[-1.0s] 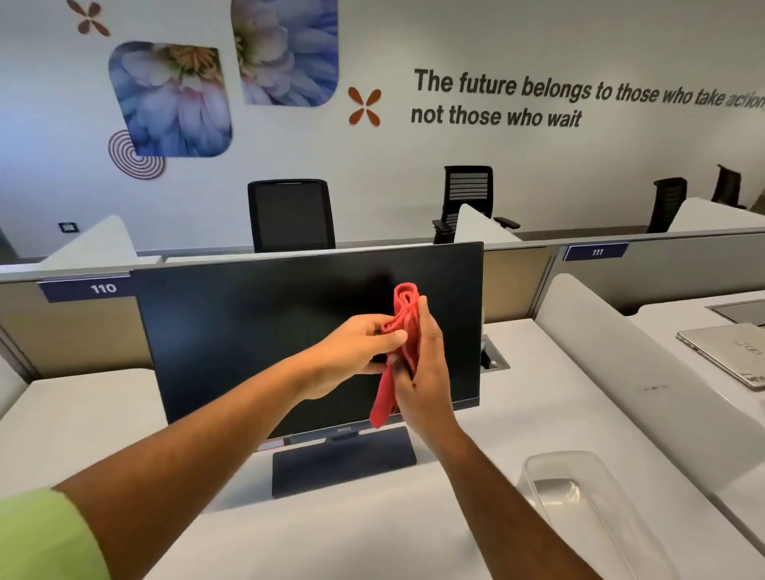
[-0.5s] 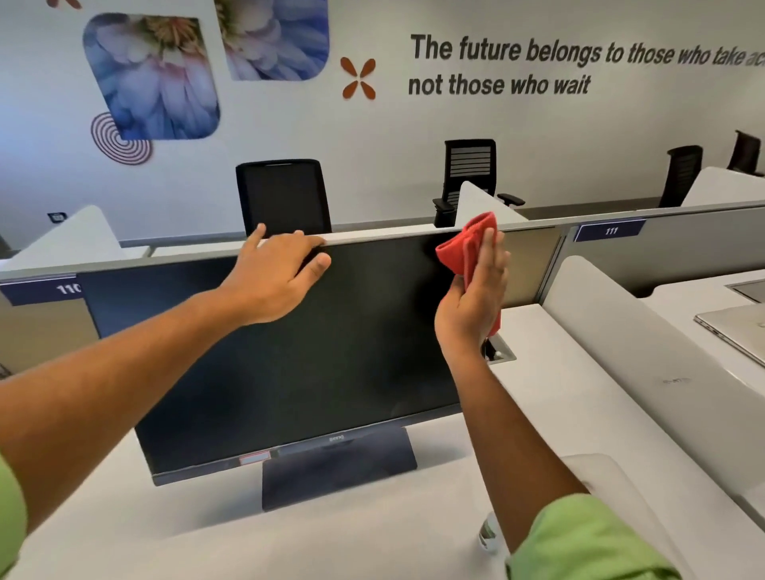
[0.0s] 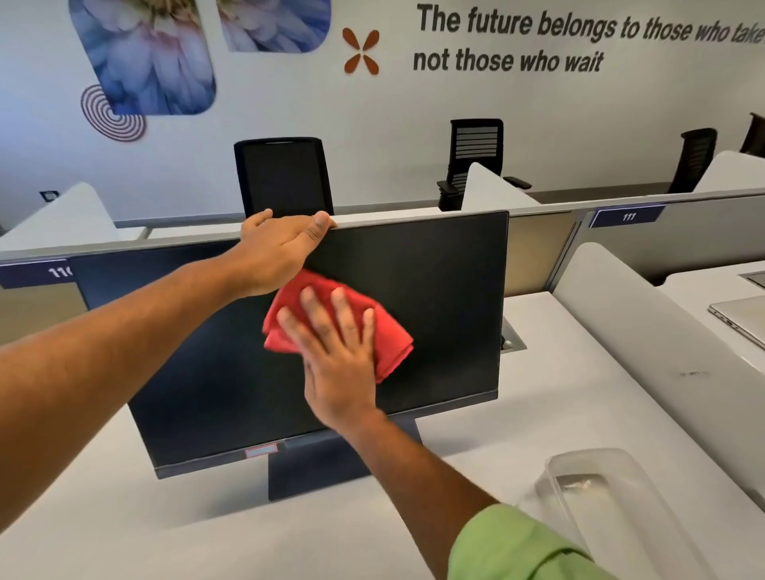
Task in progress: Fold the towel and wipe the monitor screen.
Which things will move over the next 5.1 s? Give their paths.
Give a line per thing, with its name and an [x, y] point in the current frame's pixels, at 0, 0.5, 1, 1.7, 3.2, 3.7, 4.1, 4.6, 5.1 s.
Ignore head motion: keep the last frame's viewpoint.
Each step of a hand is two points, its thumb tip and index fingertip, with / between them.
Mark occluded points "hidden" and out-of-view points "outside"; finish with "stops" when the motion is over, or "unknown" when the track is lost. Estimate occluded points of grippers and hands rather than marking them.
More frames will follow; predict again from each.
red towel: [338, 325] [450, 295] [472, 317] [292, 408] [485, 294] [295, 311] [87, 382] [466, 263] [109, 310]
left hand: [318, 212]/[334, 225] [319, 220]/[331, 237] [321, 219]/[332, 229] [331, 231]/[334, 225] [100, 240]/[116, 226] [82, 260]/[112, 248] [71, 263]/[95, 250] [76, 266]/[92, 249] [73, 267]/[99, 271]
right hand: [309, 344]/[290, 305] [439, 313]/[417, 283] [452, 327]/[473, 291] [273, 408]/[299, 373] [471, 317]/[505, 290] [320, 360]/[318, 300] [140, 408]/[106, 365] [476, 291]/[494, 240] [142, 328]/[109, 279]

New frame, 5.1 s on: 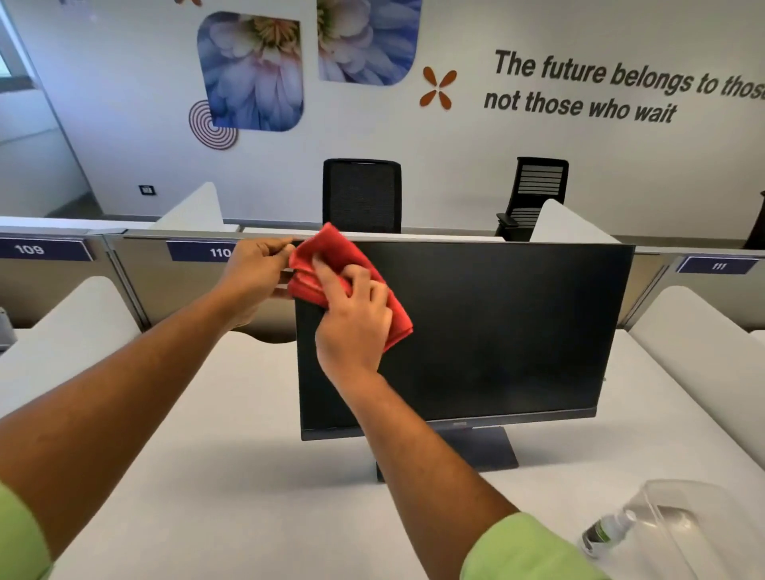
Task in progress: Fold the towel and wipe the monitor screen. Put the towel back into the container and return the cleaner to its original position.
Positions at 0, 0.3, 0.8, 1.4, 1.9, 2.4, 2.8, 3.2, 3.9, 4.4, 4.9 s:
red towel: [347, 281] [330, 363] [366, 460] [491, 567] outside outside outside outside outside stops
small white spray bottle: [606, 533] [606, 533] [606, 533] [606, 533] [606, 533] [606, 533] [606, 533] [606, 533] [606, 533] [603, 545] [726, 497]
left hand: [292, 247]/[310, 253] [290, 246]/[303, 249] [284, 266]/[288, 255] [430, 470]/[434, 476] [564, 509]/[552, 500] outside/[690, 572] outside outside/[671, 551] outside/[641, 565] outside/[608, 574] outside/[642, 543]
right hand: [332, 302]/[320, 260] [320, 384]/[293, 361] [354, 467]/[323, 456] [468, 475]/[454, 458] [610, 547]/[589, 509] outside/[748, 511] [728, 546]/[701, 526] [683, 547]/[675, 517] [678, 497]/[677, 475] [619, 534]/[593, 511] [755, 497]/outside

